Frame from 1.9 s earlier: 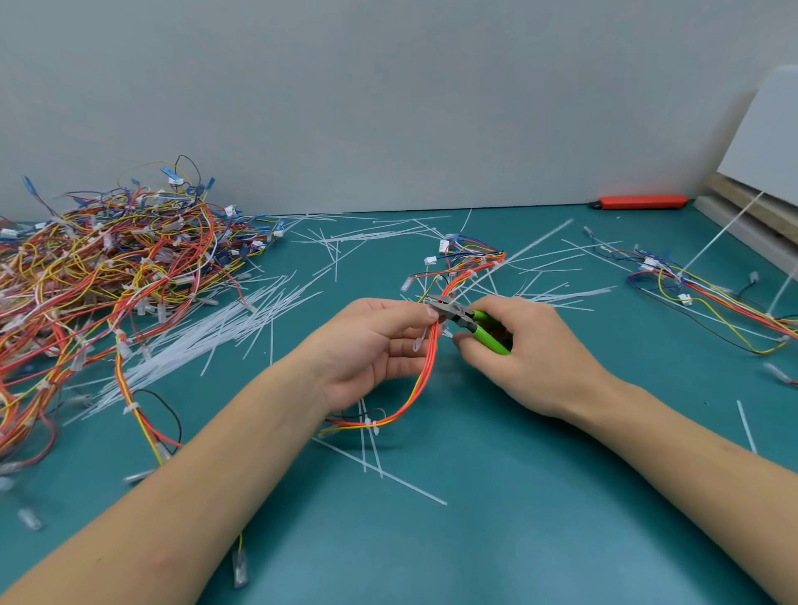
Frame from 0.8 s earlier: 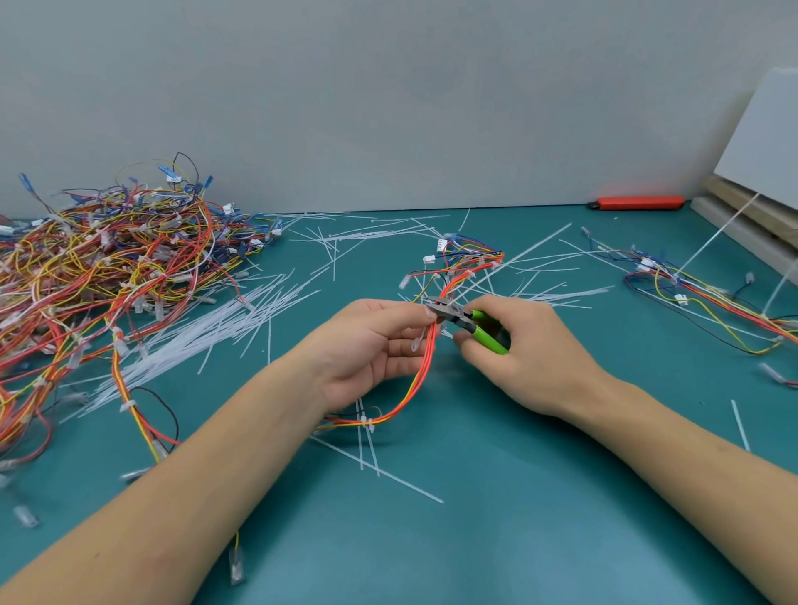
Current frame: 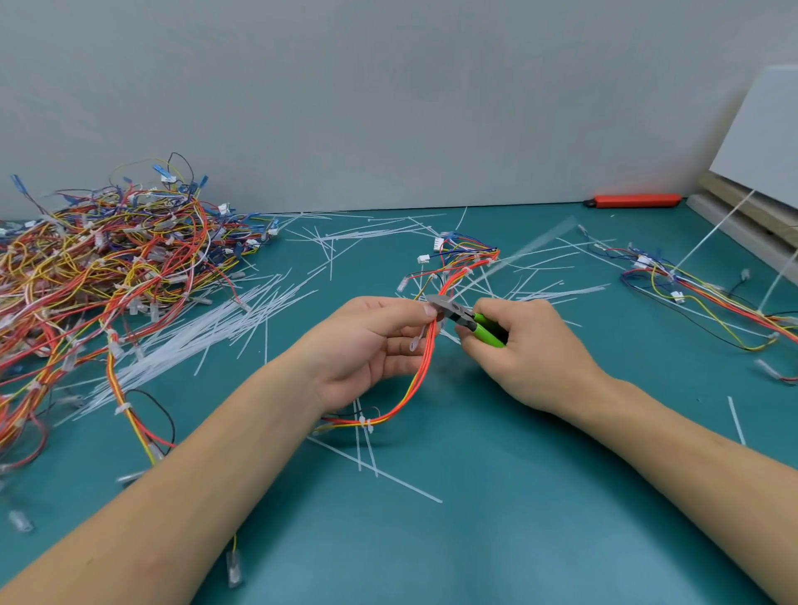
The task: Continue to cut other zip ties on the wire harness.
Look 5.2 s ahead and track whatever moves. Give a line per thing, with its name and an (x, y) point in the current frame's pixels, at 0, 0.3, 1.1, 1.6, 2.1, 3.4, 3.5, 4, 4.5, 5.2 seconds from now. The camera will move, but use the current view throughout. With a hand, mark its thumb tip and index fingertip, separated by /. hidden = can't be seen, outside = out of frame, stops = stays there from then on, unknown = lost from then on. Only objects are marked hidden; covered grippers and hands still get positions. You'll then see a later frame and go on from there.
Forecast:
right hand: (461, 331)/(491, 344) (455, 331)/(461, 331) (460, 330)/(495, 344) (460, 330)/(489, 343) (457, 331)/(479, 342) (457, 332)/(463, 332) (463, 332)/(480, 340) (458, 331)/(459, 327) (454, 327)/(479, 342) (452, 330)/(472, 340)

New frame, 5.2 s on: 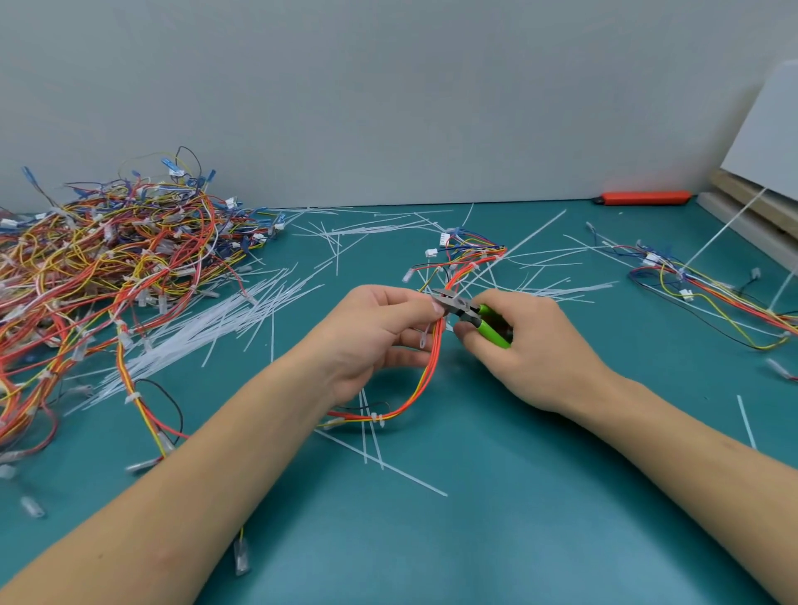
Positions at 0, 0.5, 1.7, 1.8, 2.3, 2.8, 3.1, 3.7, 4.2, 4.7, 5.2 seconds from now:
right hand: (459, 325)/(478, 336) (464, 324)/(501, 341) (466, 323)/(506, 342) (468, 323)/(501, 341) (467, 326)/(496, 339) (464, 326)/(471, 324) (466, 325)/(489, 338) (468, 322)/(487, 334) (476, 323)/(498, 337) (474, 322)/(493, 334) (466, 326)/(469, 316)

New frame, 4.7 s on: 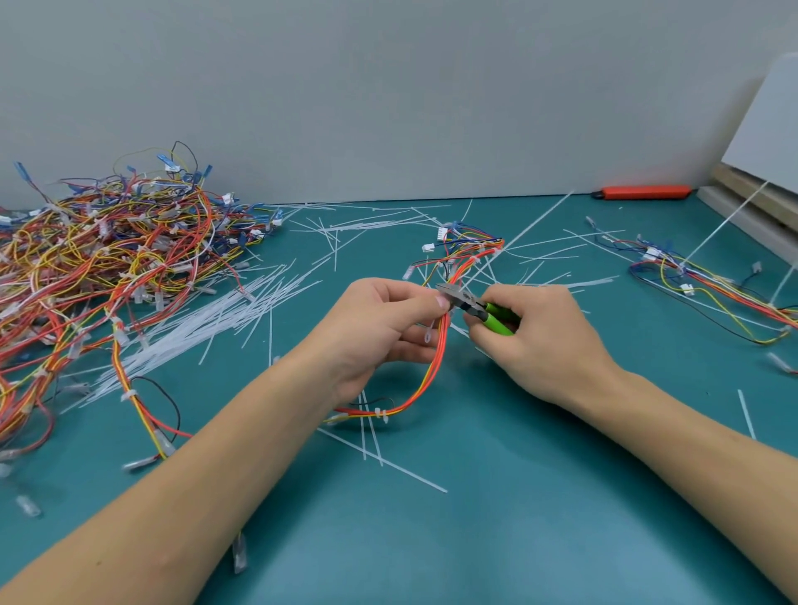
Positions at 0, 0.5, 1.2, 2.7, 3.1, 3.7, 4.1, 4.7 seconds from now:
right hand: (474, 317)/(493, 330) (466, 321)/(468, 312) (464, 321)/(468, 317) (465, 318)/(498, 332) (459, 317)/(467, 321) (461, 319)/(468, 325) (462, 318)/(490, 336) (462, 320)/(479, 332)

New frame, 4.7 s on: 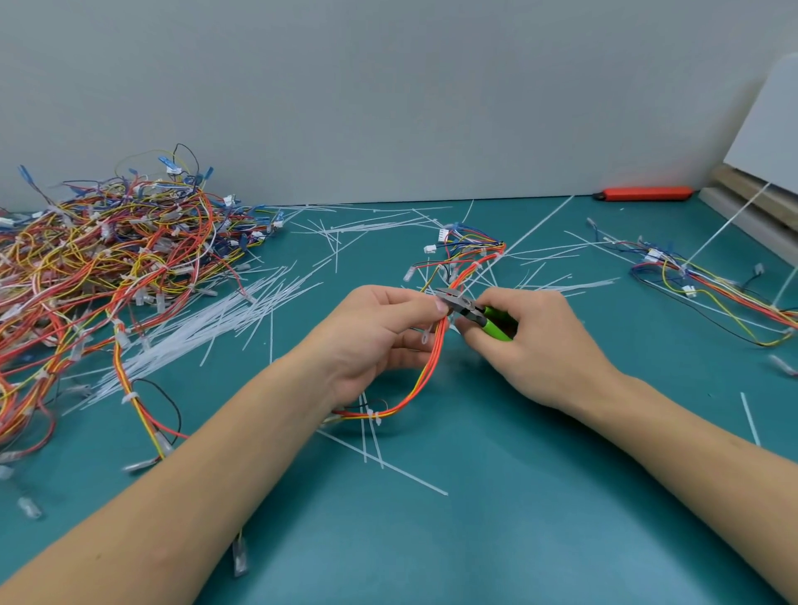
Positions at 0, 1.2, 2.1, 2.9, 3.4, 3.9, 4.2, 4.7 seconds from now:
left hand: (446, 310)/(451, 318) (447, 310)/(454, 316) (443, 316)/(445, 323) (439, 303)/(445, 312) (439, 304)/(447, 315) (437, 301)/(442, 308) stops
right hand: (462, 322)/(479, 334) (464, 322)/(495, 338) (455, 336)/(464, 315) (463, 327)/(481, 319) (470, 322)/(492, 330) (457, 325)/(474, 323) (458, 327)/(490, 340) (465, 326)/(493, 337)

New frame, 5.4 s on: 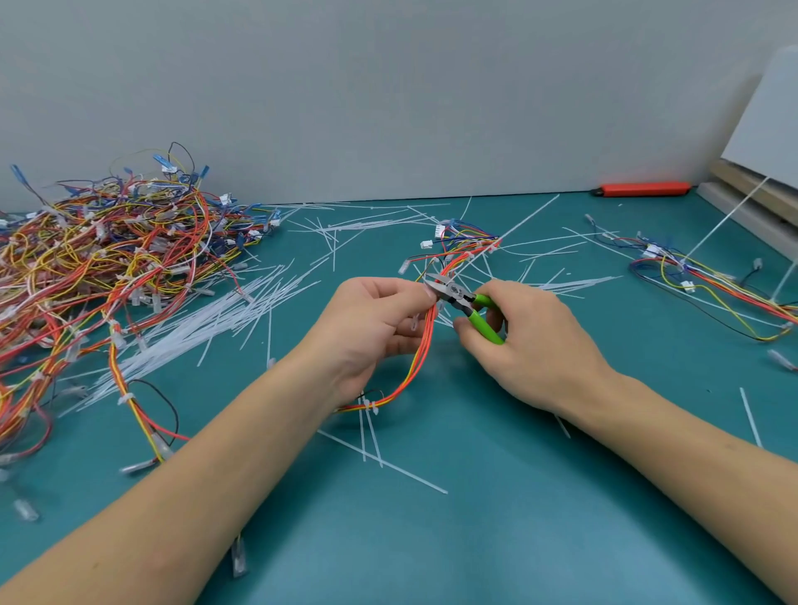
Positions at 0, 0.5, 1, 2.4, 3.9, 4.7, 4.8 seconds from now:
right hand: (457, 321)/(481, 327) (463, 322)/(490, 337) (457, 322)/(482, 331) (460, 320)/(480, 326) (461, 320)/(499, 334) (455, 323)/(507, 342) (455, 323)/(500, 340)

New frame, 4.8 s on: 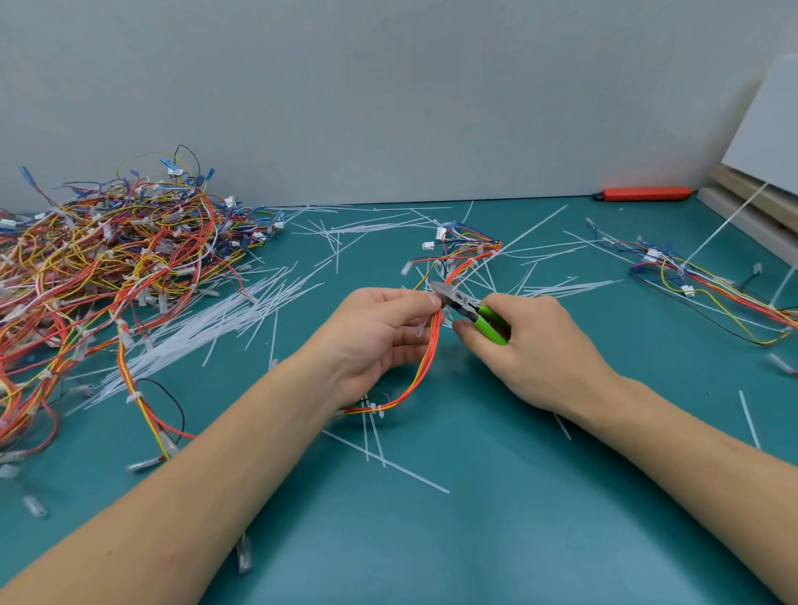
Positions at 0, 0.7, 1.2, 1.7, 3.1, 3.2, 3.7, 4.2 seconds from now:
right hand: (457, 325)/(502, 342) (460, 322)/(505, 340) (459, 321)/(505, 339) (454, 324)/(489, 332) (456, 324)/(466, 317) (456, 323)/(482, 332) (456, 324)/(466, 319) (461, 322)/(495, 335)

